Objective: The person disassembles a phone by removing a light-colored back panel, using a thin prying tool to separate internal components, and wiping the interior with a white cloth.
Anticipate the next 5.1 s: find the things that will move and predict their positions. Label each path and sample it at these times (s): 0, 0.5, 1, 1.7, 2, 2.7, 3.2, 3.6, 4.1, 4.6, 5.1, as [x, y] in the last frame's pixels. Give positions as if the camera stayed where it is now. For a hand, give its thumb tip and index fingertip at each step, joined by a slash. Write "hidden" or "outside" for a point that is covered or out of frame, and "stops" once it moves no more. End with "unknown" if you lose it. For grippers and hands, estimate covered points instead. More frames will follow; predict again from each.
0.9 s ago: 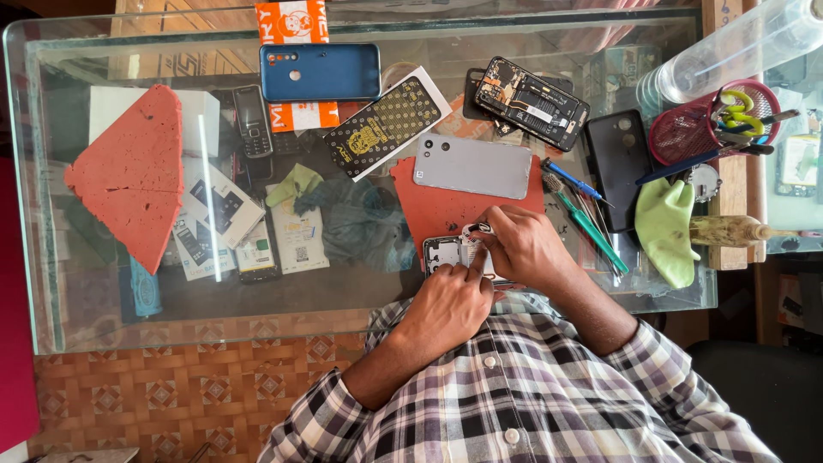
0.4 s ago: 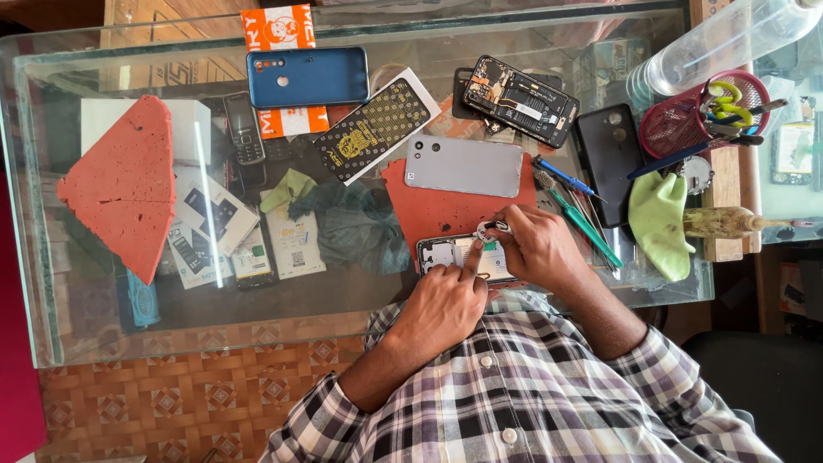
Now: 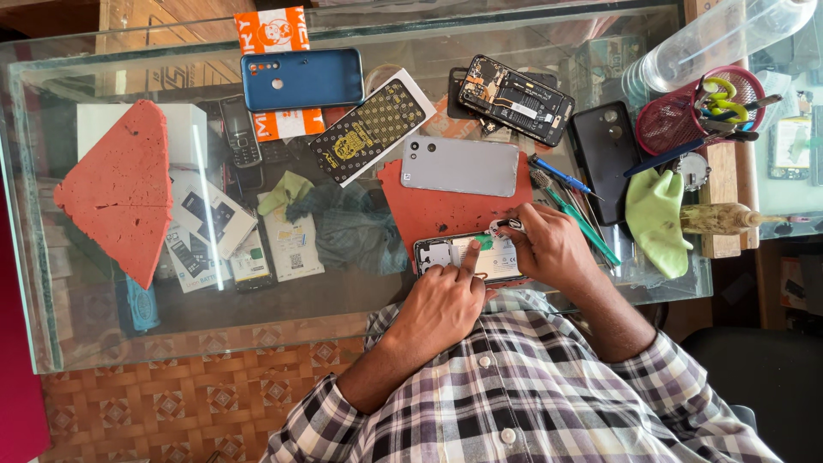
small white cloth: [502, 228] [525, 224] [547, 224] [555, 260] [551, 272] [569, 196] [491, 251] [465, 284] [475, 318] stops
left hand: [490, 294]/[463, 287] [492, 295]/[460, 290] [489, 293]/[458, 291] [481, 289]/[457, 289] [486, 291]/[456, 290] [468, 259]/[467, 256] [470, 257]/[486, 263] [491, 293]/[474, 253] [493, 306]/[474, 305] [493, 313]/[476, 306] [497, 311]/[476, 307]
right hand: [508, 230]/[514, 220] [528, 228]/[541, 224] [553, 227]/[558, 219] [561, 263]/[563, 254] [560, 276]/[562, 268] [572, 218]/[583, 191] [478, 290]/[491, 255] [524, 276]/[525, 249] [507, 329]/[508, 309] stops

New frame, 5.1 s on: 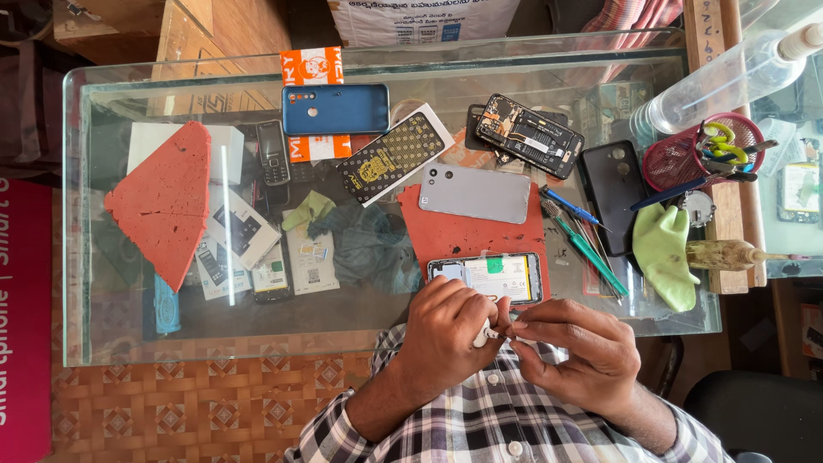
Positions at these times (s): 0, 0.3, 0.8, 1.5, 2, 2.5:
small white cloth: [485, 333] [484, 332] [487, 332] [486, 318] [491, 303] hidden
left hand: [506, 327]/[486, 320] [506, 322]/[485, 320] [500, 314]/[481, 319] [504, 324]/[497, 278] [497, 314]/[496, 263] [498, 296]/[491, 258]
right hand: [515, 341]/[519, 324] [515, 339]/[519, 323] [513, 335]/[516, 321] [504, 332]/[512, 320] [496, 313]/[507, 312] [494, 306]/[508, 317]

